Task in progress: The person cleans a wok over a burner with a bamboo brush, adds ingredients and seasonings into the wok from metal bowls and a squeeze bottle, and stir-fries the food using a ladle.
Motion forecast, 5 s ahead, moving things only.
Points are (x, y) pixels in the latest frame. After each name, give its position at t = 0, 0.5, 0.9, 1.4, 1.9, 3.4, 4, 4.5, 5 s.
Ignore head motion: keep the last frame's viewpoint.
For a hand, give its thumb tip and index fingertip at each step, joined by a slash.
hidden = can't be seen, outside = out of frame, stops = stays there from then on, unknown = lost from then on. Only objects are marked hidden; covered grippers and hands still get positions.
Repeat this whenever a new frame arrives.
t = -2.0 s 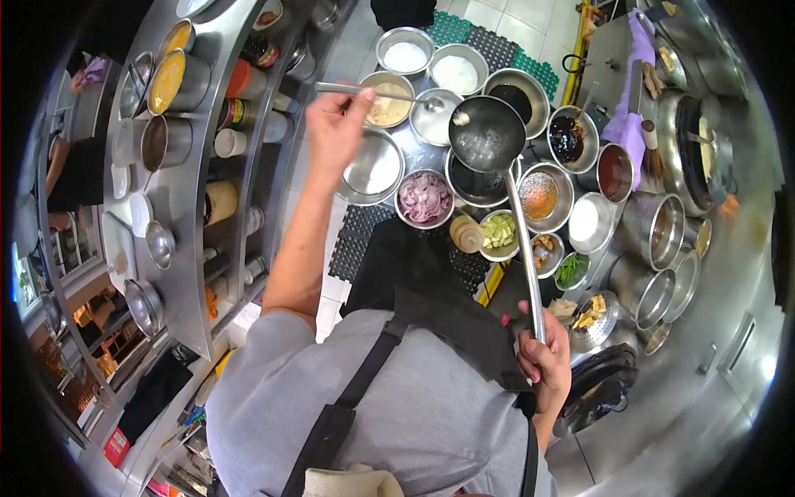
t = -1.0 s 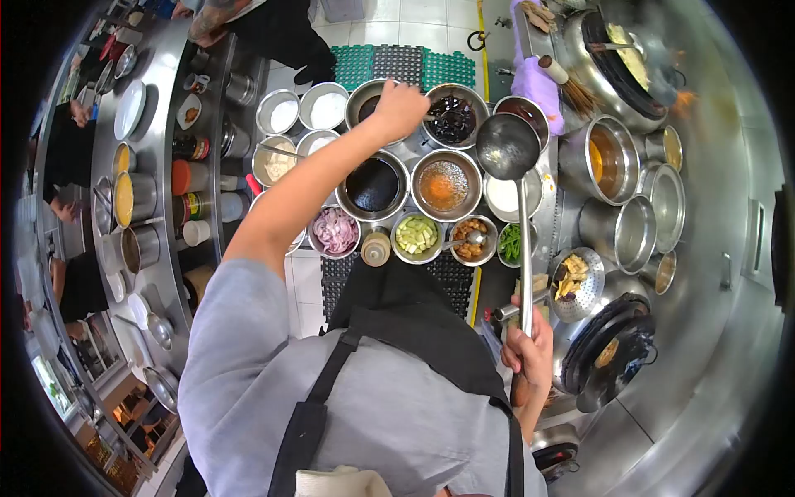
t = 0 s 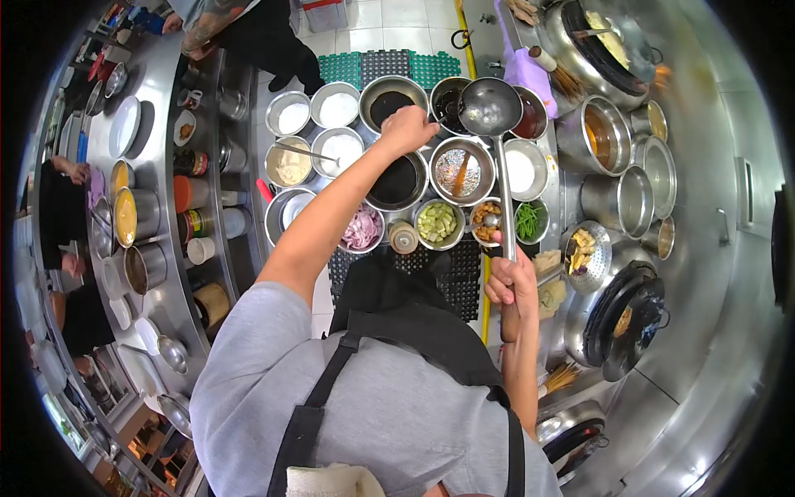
long steel ladle with wooden grip: (504, 186) (644, 324) (623, 384) (621, 383) (626, 380) (623, 368) (619, 379) (622, 395) (621, 390)
plastic squeeze bottle: (402, 237) (402, 237) (413, 255) (569, 336) (586, 357) (602, 363) (618, 361) (631, 343) (637, 353)
left hand: (428, 125)/(423, 124) (403, 262)/(401, 236) (422, 249)/(405, 233) (561, 333)/(567, 312) (571, 356)/(581, 339) (582, 356)/(593, 338) (605, 355)/(613, 334) (622, 341)/(628, 322) (628, 350)/(636, 328)
right hand: (507, 262)/(498, 237) (598, 390)/(602, 361) (596, 395)/(597, 394) (596, 391)/(596, 390) (598, 392)/(597, 392) (596, 389)/(602, 383) (591, 398)/(599, 395) (591, 420)/(592, 418) (595, 411)/(598, 403)

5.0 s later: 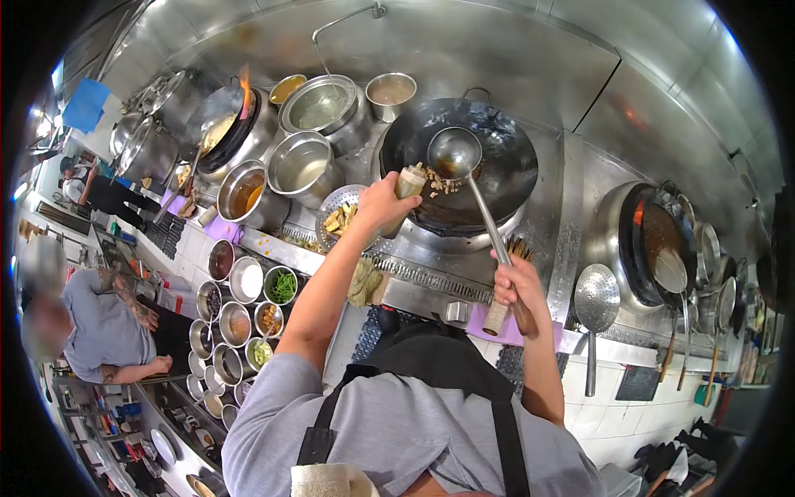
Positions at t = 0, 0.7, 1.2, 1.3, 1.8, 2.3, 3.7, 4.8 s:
long steel ladle with wooden grip: (486, 214) (472, 200) (481, 219) (504, 219) (325, 288) (203, 354) (306, 271) (230, 379)
plastic squeeze bottle: (401, 199) (347, 293) (327, 317) (319, 327) (260, 386) (247, 384) stops
left hand: (417, 203)/(397, 185) (358, 297)/(347, 276) (336, 321)/(323, 303) (328, 329)/(314, 313) (266, 390)/(252, 383) (248, 387)/(233, 384) (347, 426)/(351, 431) (329, 424)/(332, 426)
right hand: (499, 269)/(494, 258) (496, 251)/(496, 226) (512, 292)/(514, 263) (520, 290)/(526, 262) (367, 357)/(365, 335) (228, 368)/(224, 357) (346, 336)/(341, 311) (260, 396)/(249, 380)

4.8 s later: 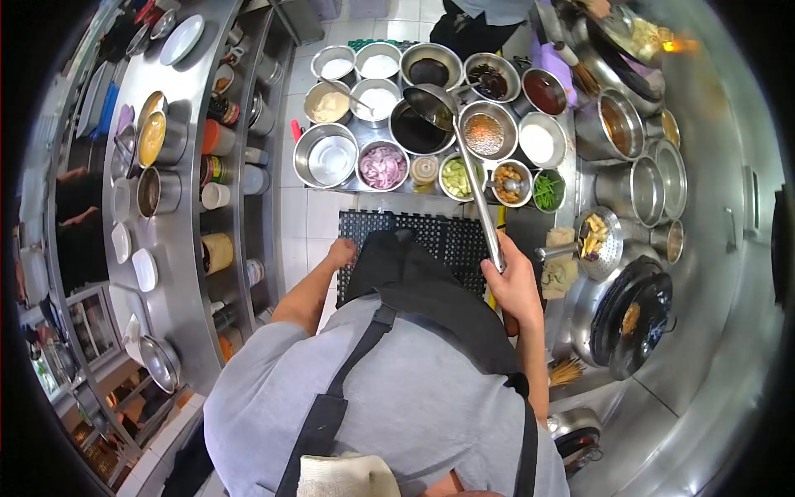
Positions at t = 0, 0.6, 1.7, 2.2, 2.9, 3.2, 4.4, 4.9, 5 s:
long steel ladle with wooden grip: (475, 186) (479, 185) (621, 364) (634, 367) (609, 369) (623, 375) (682, 262) (679, 242) (683, 256)
left hand: (355, 250)/(354, 254) (360, 244)/(362, 245) (494, 311)/(494, 307) (500, 352)/(510, 349) (488, 347)/(501, 350) (493, 350)/(503, 350) (433, 285)/(436, 288) (476, 251)/(465, 253) (465, 274)/(456, 272)
right hand: (490, 263)/(497, 231) (492, 276)/(494, 245) (591, 390)/(600, 383) (608, 380)/(614, 374) (577, 409)/(589, 400) (596, 389)/(600, 384) (665, 273)/(668, 275) (668, 258)/(665, 256) (664, 278)/(672, 273)

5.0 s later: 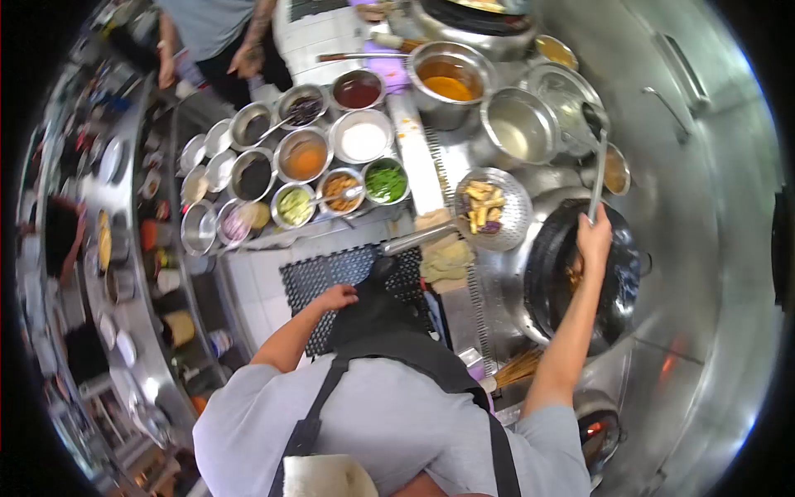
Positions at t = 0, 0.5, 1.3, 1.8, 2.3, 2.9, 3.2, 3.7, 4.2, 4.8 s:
long steel ladle with wooden grip: (600, 174) (601, 245) (321, 199) (307, 201) (464, 244) (322, 200) (319, 200) (381, 225) (573, 320) (376, 189)
left hand: (356, 293)/(352, 293) (331, 312)/(326, 315) (301, 268)/(302, 273) (302, 279)/(304, 280) (322, 222)/(324, 230) (324, 277)/(330, 278) (317, 264)/(326, 262) (324, 198)/(331, 194) (349, 158)/(351, 163) (345, 154)/(345, 160)
right hand: (584, 214)/(597, 203) (572, 289)/(590, 275) (341, 268)/(347, 241) (330, 271)/(331, 252) (435, 339)/(450, 308) (341, 264)/(348, 232) (338, 262)/(344, 232) (397, 339)/(393, 303) (521, 360)/(546, 349) (375, 251)/(391, 226)

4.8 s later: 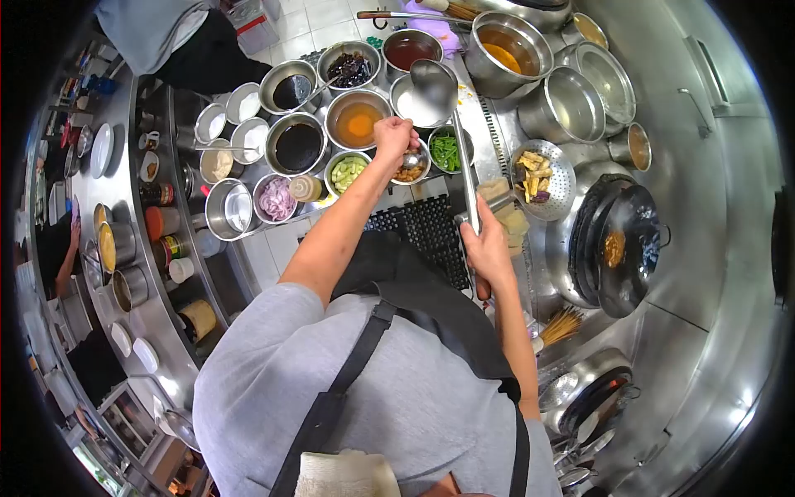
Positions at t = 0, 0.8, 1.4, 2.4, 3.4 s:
long steel ladle with wooden grip: (465, 162) (459, 174) (461, 168) (555, 234) (621, 294)
left hand: (411, 120)/(412, 127) (409, 119)/(409, 126) (408, 120)/(409, 127) (419, 229)/(410, 235) (405, 253)/(401, 254)
right hand: (468, 227)/(478, 200) (465, 233)/(473, 206) (464, 232)/(470, 204) (552, 330)/(544, 296) (592, 327)/(602, 316)

